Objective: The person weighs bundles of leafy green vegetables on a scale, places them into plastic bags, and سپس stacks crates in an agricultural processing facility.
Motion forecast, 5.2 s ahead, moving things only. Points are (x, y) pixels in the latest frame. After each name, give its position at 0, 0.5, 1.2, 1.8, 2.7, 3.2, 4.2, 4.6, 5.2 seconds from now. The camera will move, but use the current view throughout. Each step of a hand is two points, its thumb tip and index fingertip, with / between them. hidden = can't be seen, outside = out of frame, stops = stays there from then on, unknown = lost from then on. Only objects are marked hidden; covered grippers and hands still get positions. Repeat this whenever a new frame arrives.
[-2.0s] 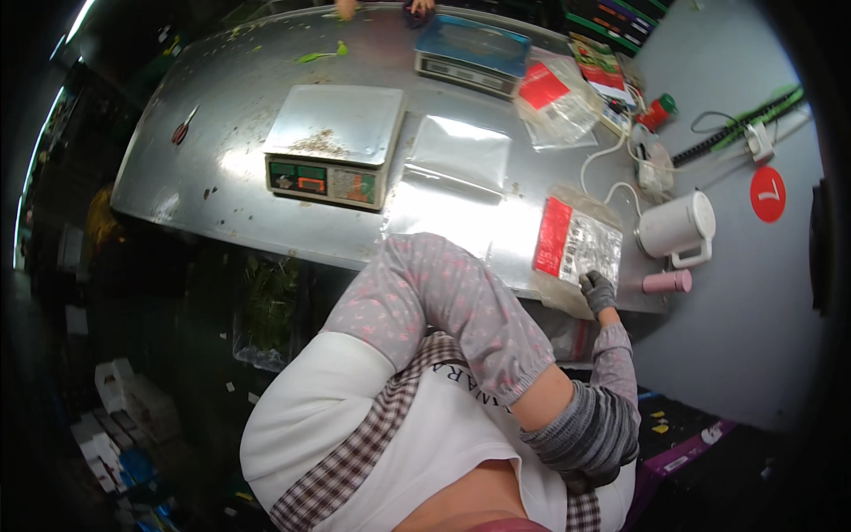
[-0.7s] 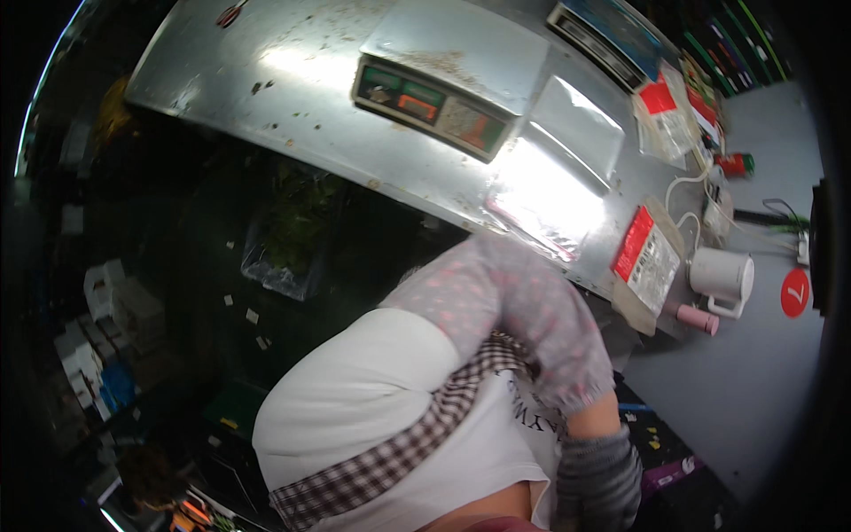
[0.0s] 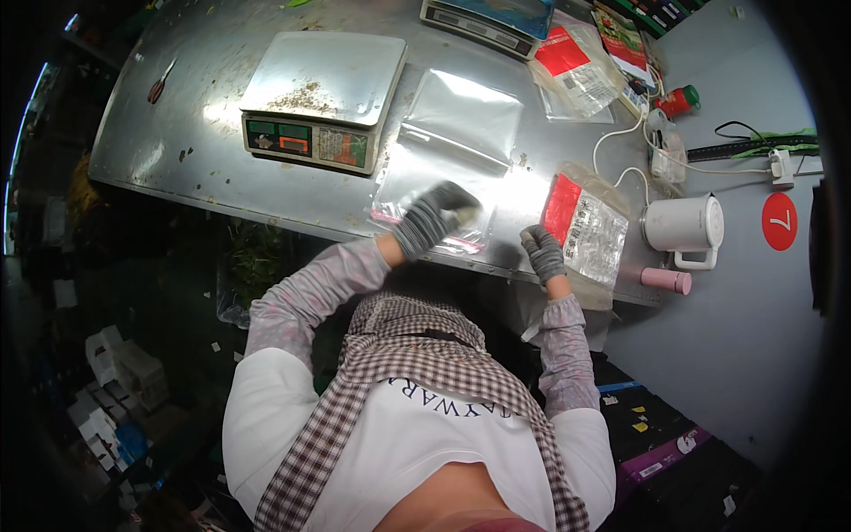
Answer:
stack of clear plastic bags: (463, 118) (463, 118) (463, 124) (471, 122) (486, 121) (553, 108) (418, 173) (398, 206) (399, 211)
clear bags with pink strip: (432, 193) (432, 193) (432, 193) (432, 193) (432, 193) (493, 175) (492, 184) stops
left hand: (474, 218)/(477, 205) (416, 132)/(391, 122) (423, 135)/(410, 126) (423, 141)/(425, 135) (428, 150)/(418, 129) (449, 176)/(451, 178) (375, 127)/(401, 142) (386, 206)/(376, 200) (378, 204)/(371, 199)
right hand: (524, 237)/(524, 235) (501, 161)/(504, 164) (502, 167)/(511, 169) (511, 139)/(512, 151) (529, 137)/(530, 134) (614, 128)/(619, 119) (438, 214)/(429, 200) (415, 259)/(404, 245) (579, 229)/(594, 215)

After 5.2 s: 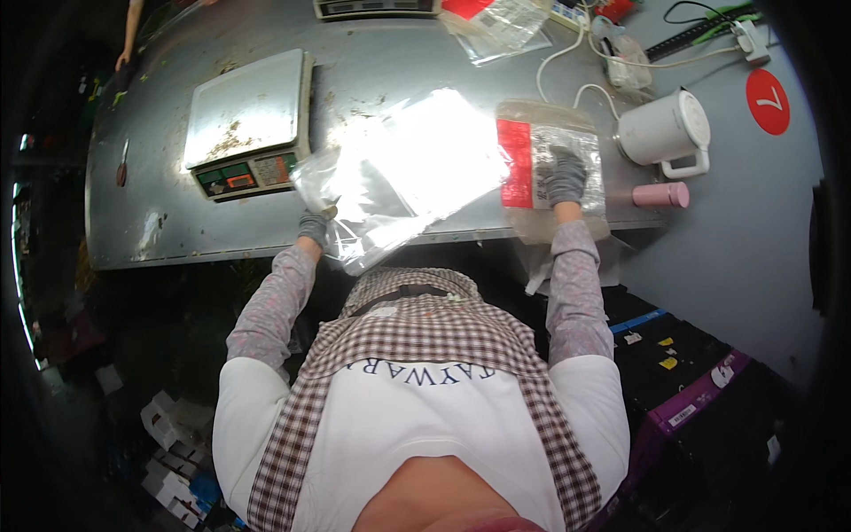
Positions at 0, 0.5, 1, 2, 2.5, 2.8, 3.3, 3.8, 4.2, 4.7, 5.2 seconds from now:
stack of clear plastic bags: (356, 206) (354, 207) (355, 206) (377, 189) (379, 191) (380, 189) (389, 185) (425, 155) (427, 160) (441, 155) (445, 155)
printed plastic bag with red label: (552, 169) (580, 162) (449, 140) (448, 153) (461, 152) (458, 138) (460, 139) (478, 130) (490, 121) stops
left hand: (336, 206)/(330, 204) (333, 210)/(326, 206) (341, 201)/(330, 194) (361, 178)/(343, 169) (358, 181)/(340, 174) (362, 180)/(339, 175) (376, 173)/(356, 161) (454, 131)/(430, 128) (360, 169)/(361, 171) (397, 153)/(394, 164) (404, 150)/(402, 158)
right hand: (542, 166)/(554, 146) (629, 162)/(631, 155) (503, 113)/(506, 108) (459, 175)/(429, 154) (455, 99)/(446, 105) (477, 189)/(442, 164) (425, 175)/(405, 150) (432, 176)/(421, 162) (439, 175)/(431, 160) (452, 173)/(446, 160) (457, 174)/(453, 162)

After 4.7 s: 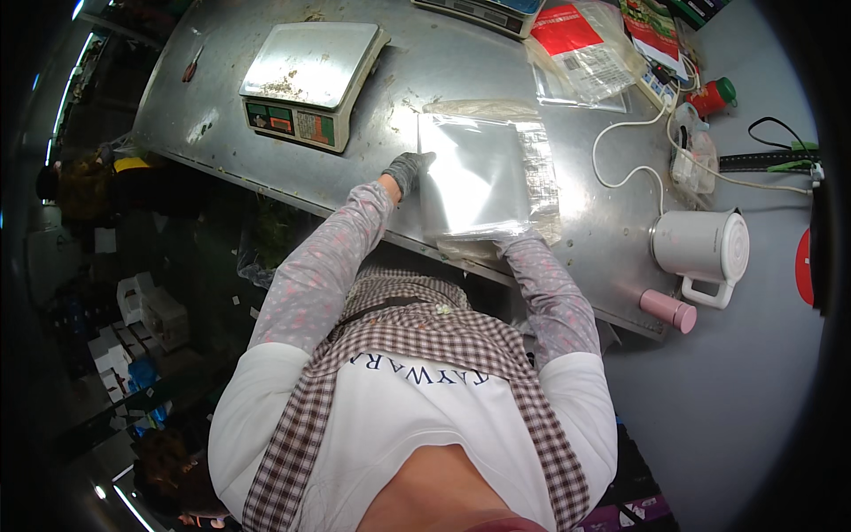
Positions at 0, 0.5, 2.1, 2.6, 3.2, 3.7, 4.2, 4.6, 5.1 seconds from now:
stack of clear plastic bags: (472, 177) (476, 179) (471, 150) stops
large plastic bag of leafy greens: hidden hidden (266, 234) (266, 234) (266, 234) (266, 234) (265, 234) (268, 236) (230, 236)
loose sprig of green leaves: hidden hidden (277, 175) (277, 175) (295, 164) (296, 202) (292, 225) hidden hidden
left hand: (433, 158)/(428, 166) (442, 158)/(438, 164) (296, 248)/(296, 240) (259, 291)/(262, 291) (290, 315)/(303, 317) (292, 312)/(302, 306) (298, 310)/(305, 307) (297, 318)/(303, 320) (231, 283)/(236, 279)
right hand: (475, 199)/(476, 184) (480, 202)/(483, 189) (310, 199)/(304, 186) (253, 224)/(254, 211) (299, 171)/(291, 161) (302, 190)/(294, 182) (297, 187)/(294, 176) (302, 183)/(305, 178) (289, 188)/(293, 185)

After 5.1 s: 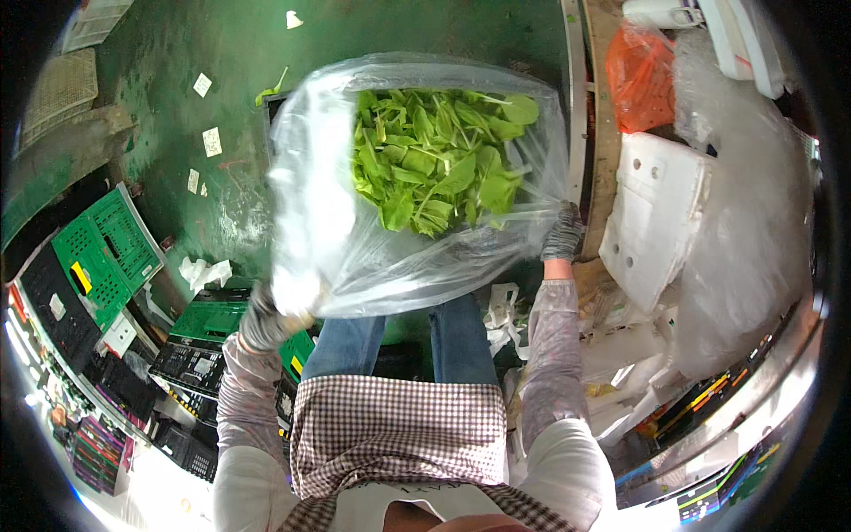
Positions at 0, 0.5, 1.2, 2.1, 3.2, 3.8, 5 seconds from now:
large plastic bag of leafy greens: (419, 176) (418, 307) hidden hidden hidden hidden hidden
left hand: (290, 304)/(302, 280) (189, 462)/(184, 381) unknown
right hand: (558, 206)/(559, 202) (565, 236)/(562, 228) unknown

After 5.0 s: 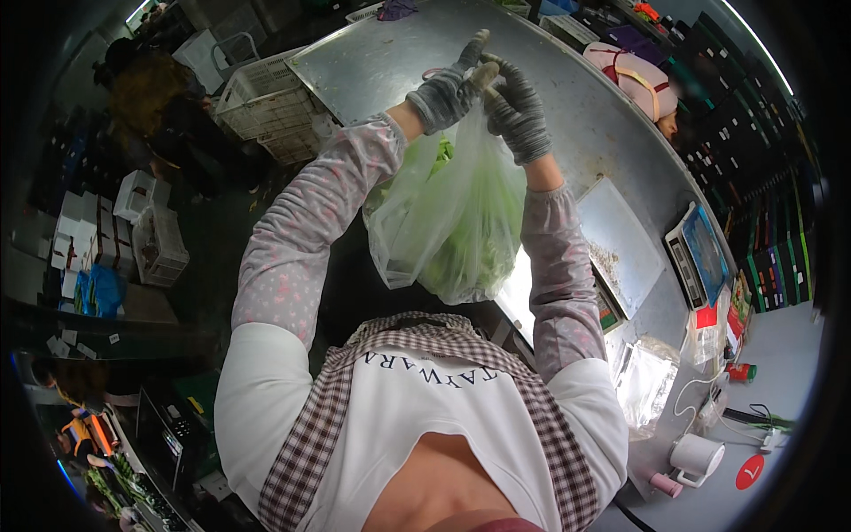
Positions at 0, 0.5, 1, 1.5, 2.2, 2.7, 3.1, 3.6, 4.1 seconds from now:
large plastic bag of leafy greens: (452, 213) (429, 209) (443, 209) (440, 204) (450, 198) (444, 200) (452, 203) stops
left hand: (492, 73)/(487, 46) (464, 77)/(461, 87) (450, 122)/(457, 114) (427, 134)/(420, 125) (403, 189)/(419, 182) (416, 157)/(421, 143) (471, 151)/(475, 130) (465, 160)/(473, 143) (458, 154)/(455, 144)
right hand: (484, 90)/(486, 69) (458, 117)/(476, 97) (493, 116)/(460, 143) (498, 102)/(495, 107) (559, 114)/(549, 113) (542, 122)/(538, 113) (471, 139)/(464, 127) (483, 138)/(473, 133) (479, 131)/(474, 135)

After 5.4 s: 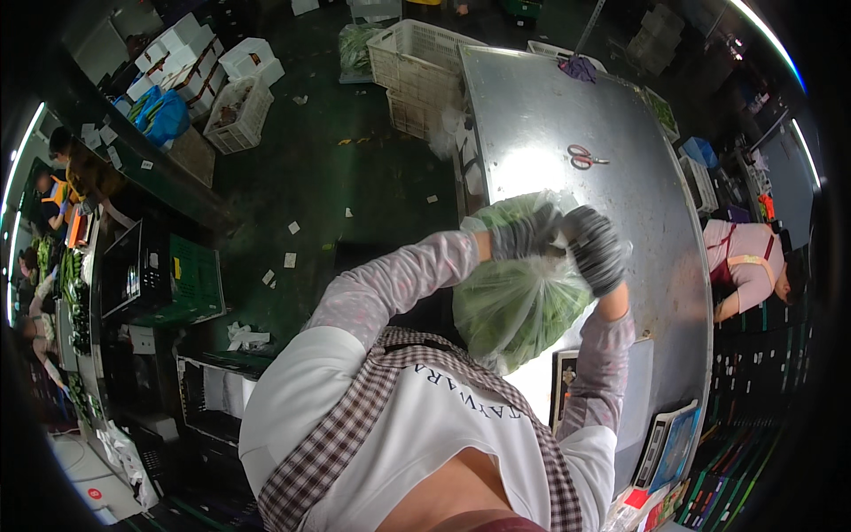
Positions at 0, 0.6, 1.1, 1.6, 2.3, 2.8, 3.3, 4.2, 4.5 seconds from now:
left hand: (561, 256)/(576, 235) (547, 238)/(554, 225) (539, 231)/(543, 238) (540, 232)/(543, 222) (550, 238)/(559, 231) (541, 239)/(548, 235) (541, 237)/(546, 232) (538, 251)/(535, 246) (528, 264)/(521, 258)
right hand: (564, 243)/(564, 226) (563, 238)/(567, 238) (546, 251)/(553, 224) (555, 234)/(545, 234) (568, 229)/(569, 221) (566, 239)/(561, 235) (563, 237)/(558, 232) (572, 250)/(569, 237) (551, 272)/(550, 251)

